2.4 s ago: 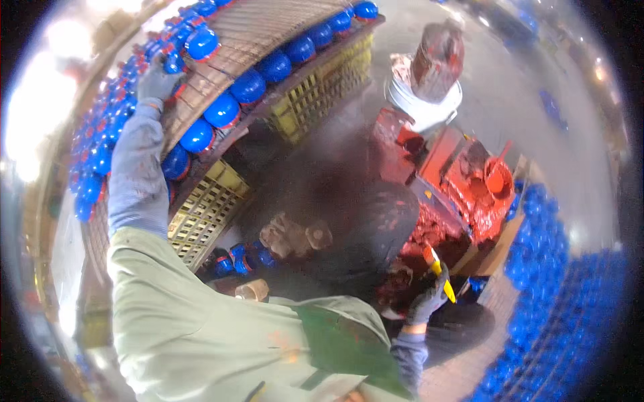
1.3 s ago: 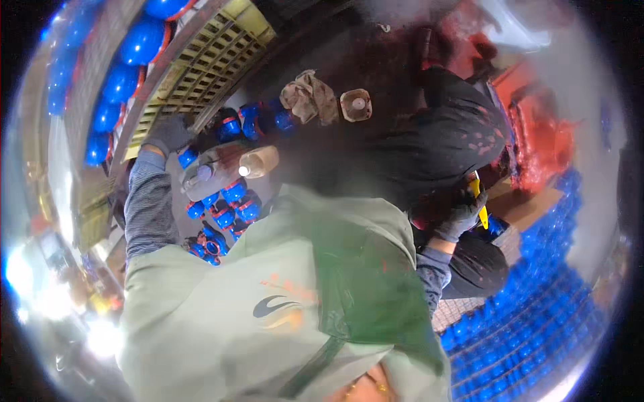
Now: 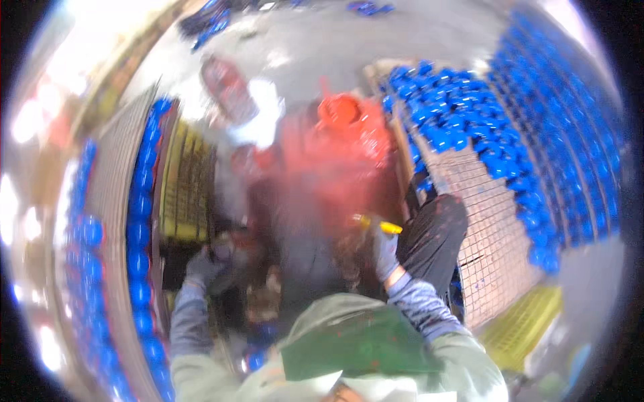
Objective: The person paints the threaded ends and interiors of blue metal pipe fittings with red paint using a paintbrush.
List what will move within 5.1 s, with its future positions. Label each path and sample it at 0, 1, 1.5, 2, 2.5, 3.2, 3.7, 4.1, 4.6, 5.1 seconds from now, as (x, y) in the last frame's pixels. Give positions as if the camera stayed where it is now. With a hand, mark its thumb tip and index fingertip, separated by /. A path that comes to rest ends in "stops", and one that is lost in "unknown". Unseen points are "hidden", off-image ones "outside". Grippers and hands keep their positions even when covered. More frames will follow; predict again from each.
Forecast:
yellow-handled paintbrush: (376, 224) (373, 224) (379, 225) (374, 223) (372, 222) (371, 220) (375, 219) (366, 190) (311, 202) (308, 186)
paint-stained plastic jug: (233, 256) (239, 229) (243, 224) hidden hidden hidden (235, 223) (256, 246) (261, 212) (305, 147)
left hand: (225, 263)/(209, 248) (256, 242)/(258, 234) (264, 241)/(262, 231) (269, 236)/(261, 222) (259, 247)/(255, 230) (253, 229)/(252, 223) (253, 241)/(246, 232) (248, 265)/(249, 248) (240, 231)/(241, 211) (290, 134)/(289, 129)
right hand: (373, 222)/(368, 222) (372, 222)/(368, 220) (379, 220)/(372, 218) (376, 221)/(369, 220) (374, 220)/(366, 220) (373, 215)/(366, 213) (377, 215)/(370, 212) (359, 190)/(354, 192) (303, 207)/(302, 201) (297, 186)/(295, 176)

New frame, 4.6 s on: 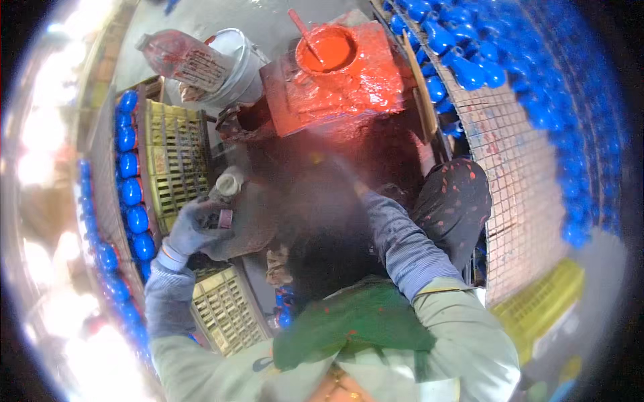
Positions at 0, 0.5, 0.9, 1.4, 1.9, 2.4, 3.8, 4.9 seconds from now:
yellow-handled paintbrush: (317, 159) (305, 149) (314, 148) hidden hidden hidden (352, 46) (364, 27)
paint-stained plastic jug: (241, 216) (256, 148) (265, 140) (272, 142) (271, 145) (272, 145) (242, 213) (241, 210)
left hand: (228, 237)/(225, 211) (243, 123)/(245, 109) (286, 73)/(275, 82) (303, 68)/(285, 78) (305, 70)/(283, 80) (303, 70)/(286, 79) (239, 219)/(238, 212) (236, 202)/(235, 190)
right hand: (308, 166)/(306, 158) (292, 153)/(288, 139) (308, 152)/(296, 149) (300, 158)/(292, 152) (299, 160)/(293, 153) (299, 162)/(294, 154) (335, 64)/(332, 48) (350, 40)/(345, 14)

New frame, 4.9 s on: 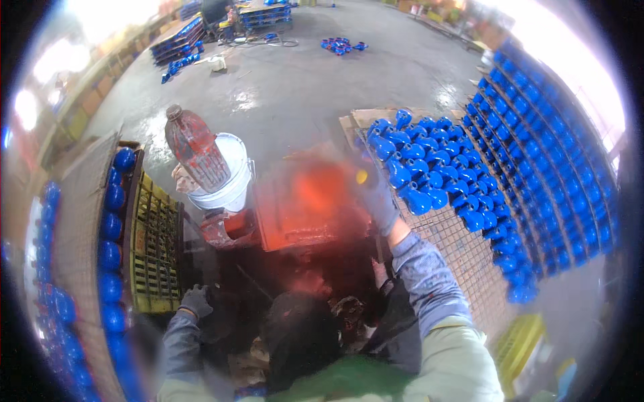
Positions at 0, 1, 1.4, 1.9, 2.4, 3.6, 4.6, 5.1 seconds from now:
yellow-handled paintbrush: (362, 175) (354, 187) (354, 185) (353, 183) (357, 184) (354, 182) stops
red stirring stick: hidden (333, 196) (333, 193) (330, 189) (332, 190) (332, 189) (329, 188) (326, 184)
left hand: (208, 301)/(206, 290) (271, 361)/(241, 344) (265, 363)/(222, 351) stops
right hand: (351, 183)/(351, 162) (342, 200)/(343, 183) (346, 195)/(346, 181) (342, 191)/(343, 179) (348, 192)/(348, 179) (347, 189)/(349, 178) (346, 188)/(347, 176) (343, 187)/(344, 176)

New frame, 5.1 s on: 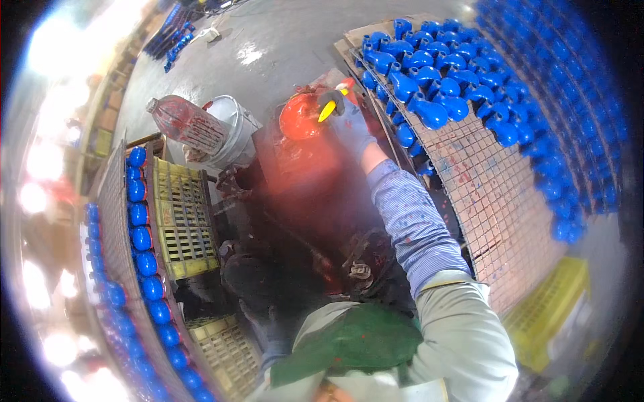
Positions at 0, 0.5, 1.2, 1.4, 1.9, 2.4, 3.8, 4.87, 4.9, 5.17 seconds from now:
yellow-handled paintbrush: (333, 104) (340, 99) (343, 94) (341, 89) (315, 83) (351, 91) (372, 228) (369, 212) stops
red stirring stick: (313, 115) (314, 112) (317, 110) (315, 109) (285, 89) (285, 94) stops
left hand: (277, 307)/(243, 300) (277, 308)/(242, 300) (277, 307)/(244, 299) (276, 307)/(242, 300) (276, 309)/(243, 301) (277, 307)/(244, 300) (326, 306)/(317, 285) (411, 291)/(414, 281) (408, 292)/(411, 282) (404, 286)/(397, 278)
right hand: (324, 114)/(322, 102) (330, 109)/(328, 98) (330, 106)/(333, 88) (327, 105)/(333, 83) (296, 101)/(303, 78) (333, 104)/(337, 94) (366, 241)/(362, 226) (359, 221)/(359, 209) stops

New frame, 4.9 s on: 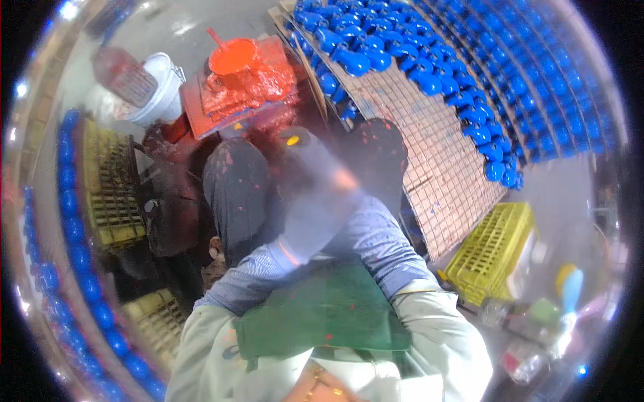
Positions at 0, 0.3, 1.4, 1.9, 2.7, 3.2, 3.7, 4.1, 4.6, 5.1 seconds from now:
yellow-handled paintbrush: (293, 141) (291, 143) (298, 138) (274, 150) (275, 138) (299, 94) (293, 99) (296, 86) (306, 86) (310, 91)
left hand: (345, 210)/(346, 197) (339, 203)/(329, 195) (316, 183)/(303, 175) (323, 239)/(323, 230) (319, 245)/(323, 228) (305, 210)/(308, 205) (364, 243)/(346, 239) (383, 299)/(360, 288) (248, 154)/(248, 144) (212, 126)/(222, 127)
right hand: (284, 149)/(284, 139) (282, 148)/(282, 138) (284, 160)/(281, 150) (264, 157)/(264, 141) (267, 153)/(267, 133) (289, 110)/(289, 92) (281, 108)/(281, 95) (279, 101)/(278, 85) (292, 107)/(289, 90) (297, 105)/(296, 88)

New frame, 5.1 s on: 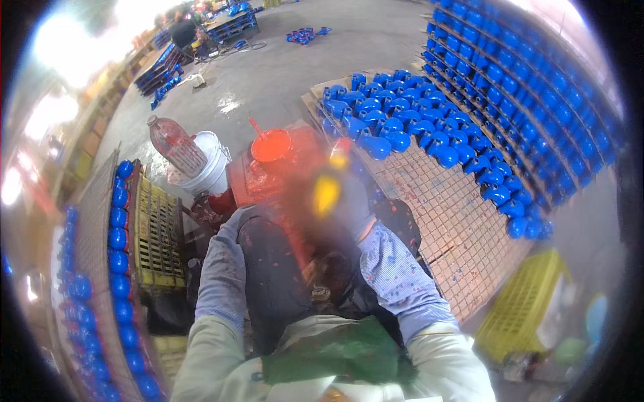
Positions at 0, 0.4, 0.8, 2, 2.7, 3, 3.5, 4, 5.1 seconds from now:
yellow-handled paintbrush: (331, 181) (338, 172) (335, 175) (349, 181) (363, 160) (381, 118) (375, 130) (381, 131) (310, 140)
blue pipe fitting: (376, 147) (376, 147) (376, 147) (376, 147) (376, 147) (376, 147) (373, 140) (374, 141) (195, 178)
left hand: (254, 204)/(263, 206) (216, 223)/(225, 221) (186, 253)/(193, 247) (196, 292)/(193, 290) (192, 295)/(187, 287) (290, 250)/(290, 232) (309, 226)/(308, 213) (303, 216)/(302, 200) (183, 174)/(181, 160)
right hand: (322, 193)/(319, 179) (325, 185)/(326, 173) (323, 187)/(323, 174) (341, 191)/(337, 178) (353, 168)/(351, 157) (370, 127)/(373, 114) (365, 141)/(370, 127) (371, 137)/(374, 130) (308, 141)/(306, 133)

